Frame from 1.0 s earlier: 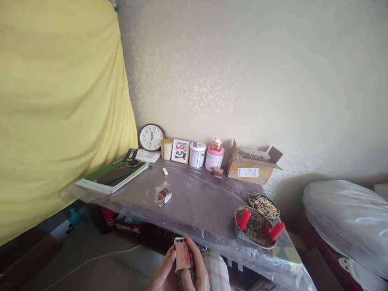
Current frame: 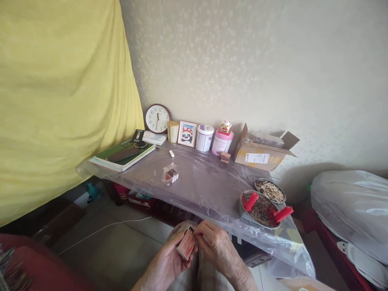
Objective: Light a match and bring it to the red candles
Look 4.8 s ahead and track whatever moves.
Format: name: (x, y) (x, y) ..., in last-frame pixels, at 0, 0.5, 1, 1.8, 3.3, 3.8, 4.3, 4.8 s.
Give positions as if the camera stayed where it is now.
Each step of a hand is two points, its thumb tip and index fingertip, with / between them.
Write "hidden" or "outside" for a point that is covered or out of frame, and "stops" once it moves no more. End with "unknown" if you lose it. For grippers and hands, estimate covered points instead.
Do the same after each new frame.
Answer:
red matchbox: (187, 245) (186, 249) (187, 253) (186, 252) (184, 246) (184, 242) (184, 238) (189, 235)
left hand: (184, 232)/(193, 236) (186, 240)/(195, 247) (186, 242)/(196, 252) (186, 242)/(194, 250) (181, 234)/(191, 226) (181, 229)/(192, 223) (181, 224)/(188, 219) (181, 226)/(188, 221)
right hand: (200, 234)/(195, 238) (198, 239)/(199, 244) (198, 244)/(198, 247) (199, 240)/(199, 247) (207, 231)/(202, 234) (208, 230)/(206, 228) (183, 259)/(195, 225) (190, 248)/(196, 228)

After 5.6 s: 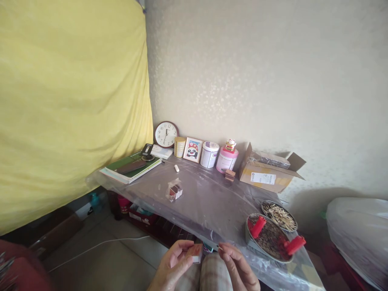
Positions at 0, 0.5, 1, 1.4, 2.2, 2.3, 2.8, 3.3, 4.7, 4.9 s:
red matchbox: (195, 253) (201, 253) (209, 240) (213, 234) (219, 233) (224, 232) (223, 236) (219, 239) (203, 236) (203, 236)
wooden matchstick: (216, 248) (210, 252) (216, 242) (221, 234) (245, 245) (230, 231) (237, 239) (243, 232) (281, 229) (279, 228)
left hand: (191, 255)/(194, 246) (198, 255)/(200, 248) (206, 244)/(206, 235) (211, 236)/(212, 230) (217, 231)/(218, 230) (219, 232)/(220, 231) (218, 236)/(221, 234) (217, 236)/(218, 234) (198, 234)/(200, 233) (198, 234)/(200, 233)
right hand: (226, 261)/(223, 251) (215, 261)/(211, 255) unknown

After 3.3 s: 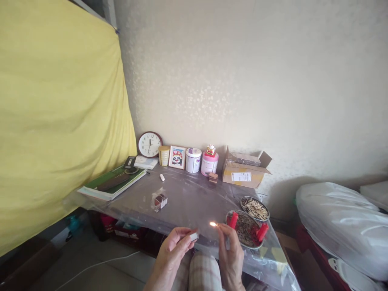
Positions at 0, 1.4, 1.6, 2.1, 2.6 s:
red matchbox: (193, 235) (182, 235) stops
wooden matchstick: (216, 226) (246, 218) (245, 217) (240, 214) (240, 214)
left hand: (190, 233)/(193, 232) (176, 235)/(180, 234) stops
right hand: (218, 231)/(215, 227) (251, 220)/(249, 220) (250, 220)/(248, 219) (246, 219)/(245, 220) (245, 218)/(244, 220)

